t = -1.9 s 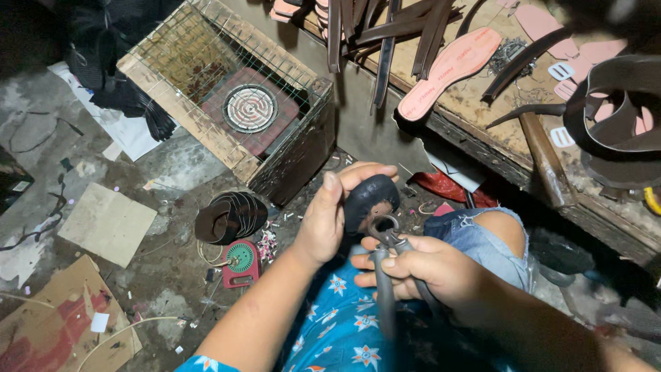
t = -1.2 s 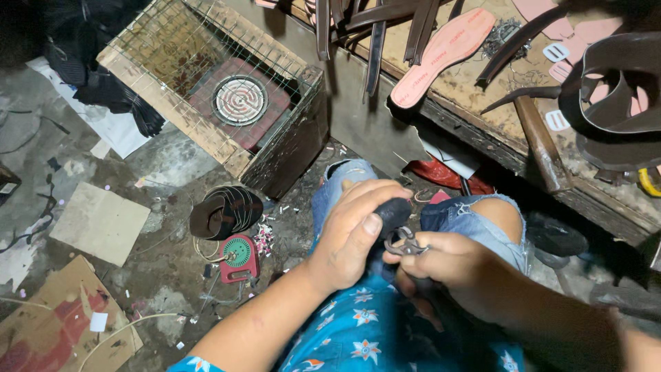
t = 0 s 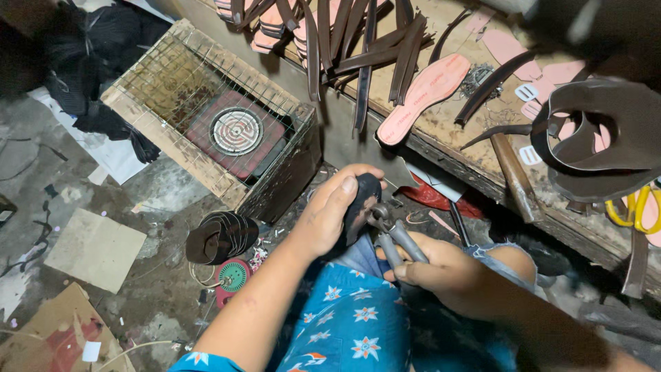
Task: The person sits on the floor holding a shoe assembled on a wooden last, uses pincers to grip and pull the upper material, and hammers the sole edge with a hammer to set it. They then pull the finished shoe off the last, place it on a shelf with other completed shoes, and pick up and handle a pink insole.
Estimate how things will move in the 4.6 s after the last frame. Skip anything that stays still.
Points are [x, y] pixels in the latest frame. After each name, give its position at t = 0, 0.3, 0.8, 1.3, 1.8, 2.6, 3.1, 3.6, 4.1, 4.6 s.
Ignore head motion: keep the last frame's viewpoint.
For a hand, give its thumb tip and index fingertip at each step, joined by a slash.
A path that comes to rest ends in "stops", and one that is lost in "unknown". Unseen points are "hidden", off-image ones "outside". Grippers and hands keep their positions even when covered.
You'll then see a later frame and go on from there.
black shoe on wooden last: [360, 210] [365, 207] [353, 213] [332, 202] [316, 209] [342, 239] [343, 241] [346, 249] [344, 241] [344, 241]
metal pincers: [395, 238] [393, 232] [382, 224] [449, 192] [507, 127] [510, 139] stops
dark leather strap: [492, 82] [492, 82] [492, 82] [492, 82] [492, 82] [492, 82] [492, 82] [395, 99] [329, 191] [184, 223]
left hand: [351, 181]/[379, 178] [360, 184]/[380, 181] [352, 174]/[373, 178] [332, 193]/[329, 156] [300, 197]/[295, 162] [342, 219]/[335, 196] [339, 220]/[329, 193] [347, 198]/[342, 178] [326, 195]/[331, 176] [181, 210]/[181, 206]
right hand: [401, 271]/[381, 258] [405, 267]/[397, 263] [375, 242]/[377, 242] [430, 187]/[435, 191] [491, 145]/[519, 122] [360, 299]/[349, 250] [451, 120]/[462, 106] [417, 183]/[420, 158] [407, 231]/[399, 221] [455, 243]/[449, 236]

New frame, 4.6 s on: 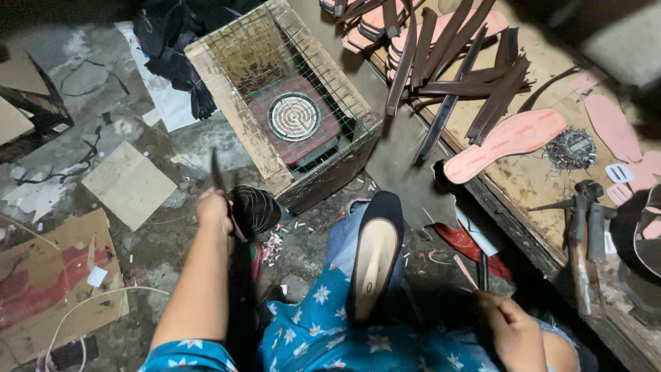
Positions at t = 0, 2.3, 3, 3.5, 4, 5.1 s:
black shoe on wooden last: [376, 255] [376, 255] [376, 255] [376, 255] [376, 255] [426, 290]
dark leather strap: [223, 191] [262, 137] [318, 207] [383, 289] [379, 246] [417, 307]
left hand: [224, 177]/[225, 173] [247, 124]/[264, 120] [309, 225]/[312, 216] [341, 279]/[329, 286] [336, 248]/[331, 253] [393, 285]/[420, 282]
right hand: [484, 302]/[479, 292] [503, 343]/[502, 338] [429, 325]/[430, 296] [427, 313]/[428, 308] [411, 277]/[405, 284] [447, 322]/[434, 314]

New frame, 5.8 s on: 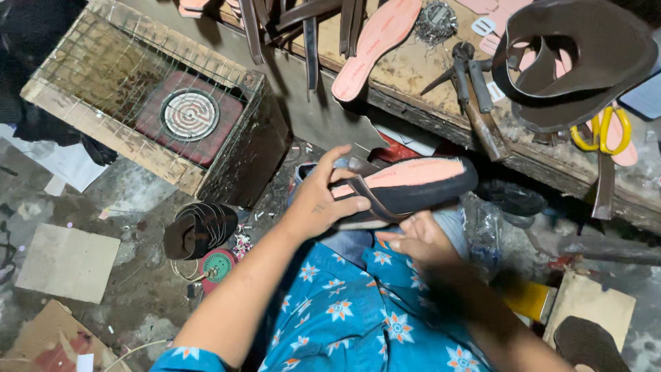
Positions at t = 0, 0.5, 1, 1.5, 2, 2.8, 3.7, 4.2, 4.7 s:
black shoe on wooden last: [403, 189] [390, 209] [383, 210] [383, 210] [383, 214] [381, 214] [380, 214] [391, 212] [399, 203]
dark leather strap: [370, 199] [386, 221] [387, 224] [388, 221] [387, 223] [373, 219] [376, 219] [376, 212] [374, 205]
wooden-handled hammer: [479, 119] [479, 119] [479, 119] [479, 119] [479, 119] [479, 119] [479, 119] [479, 119] [493, 93]
left hand: [367, 208]/[354, 153] [382, 234]/[375, 176] [380, 234]/[363, 183] [381, 233]/[367, 189] [380, 233]/[370, 200] [368, 233]/[363, 225] [373, 222]/[361, 201] [368, 216]/[369, 195] [368, 230]/[370, 182]
right hand: [390, 239]/[381, 202] [408, 205]/[403, 193] [383, 189]/[378, 183] [390, 195]/[380, 188] [399, 205]/[380, 199] [399, 209]/[382, 205] [391, 217]/[383, 208] [406, 181]/[411, 159] [490, 128]/[519, 93]

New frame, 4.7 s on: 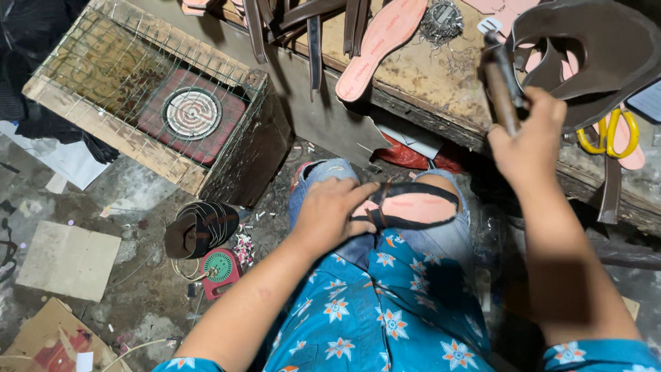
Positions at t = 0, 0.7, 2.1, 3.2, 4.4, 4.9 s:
black shoe on wooden last: [404, 206] [406, 188] [340, 194] [397, 199] outside outside
dark leather strap: [379, 208] [382, 190] [341, 198] [396, 201] hidden hidden
wooden-handled hammer: [501, 95] [456, 212] [470, 111] [465, 103] stops
left hand: [372, 233]/[375, 184] [376, 213]/[378, 166] [315, 200]/[349, 192] [365, 219]/[385, 202] outside outside
right hand: [497, 130]/[527, 95] [432, 246]/[432, 234] [468, 145]/[490, 117] [441, 171]/[432, 157] [464, 208]/[467, 206] [459, 210]/[463, 209]

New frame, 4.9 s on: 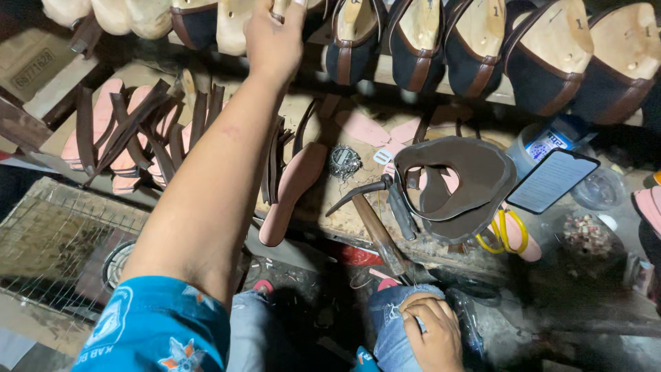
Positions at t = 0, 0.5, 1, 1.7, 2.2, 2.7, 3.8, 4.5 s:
black shoe on wooden last: [299, 12] [294, 33] [294, 33] hidden hidden hidden hidden hidden
bare wooden shoe last: [150, 14] [150, 14] [232, 175] [316, 337] [330, 363] [332, 352] [330, 344] [295, 368]
pink insole: hidden hidden hidden hidden hidden outside outside [355, 366]
left hand: [298, 0]/outside [251, 13]/[228, 11] unknown
right hand: [406, 316]/[408, 314] [406, 318]/[408, 314] [402, 314]/[403, 312] [376, 307]/[369, 287] [398, 343]/[397, 324] outside outside outside/[419, 353]

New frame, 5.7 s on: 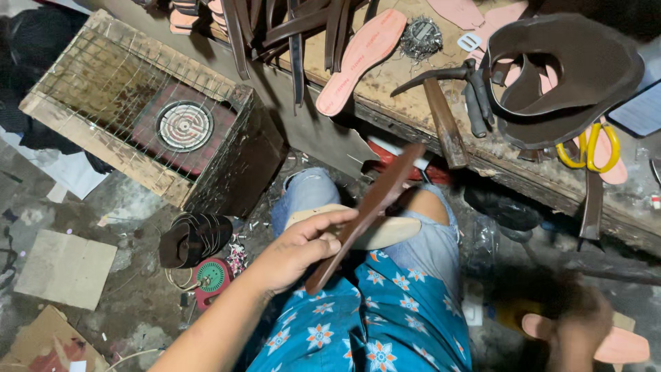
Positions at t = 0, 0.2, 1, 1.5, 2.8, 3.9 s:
bare wooden shoe last: [349, 229] [349, 229] [349, 229] [349, 229] [349, 229] [364, 225]
pink insole: [366, 217] [410, 291] [401, 248] [387, 258] [375, 260] [438, 230]
left hand: [333, 248]/[351, 223] [373, 270]/[402, 261] [342, 215]/[376, 212] [340, 219]/[348, 201] [372, 243]/[359, 233] [328, 247]/[338, 207]
right hand: [552, 289]/[567, 282] [474, 278]/[481, 223] [427, 259]/[422, 242] [408, 276]/[400, 241] [373, 288]/[370, 256] [437, 222]/[439, 187]

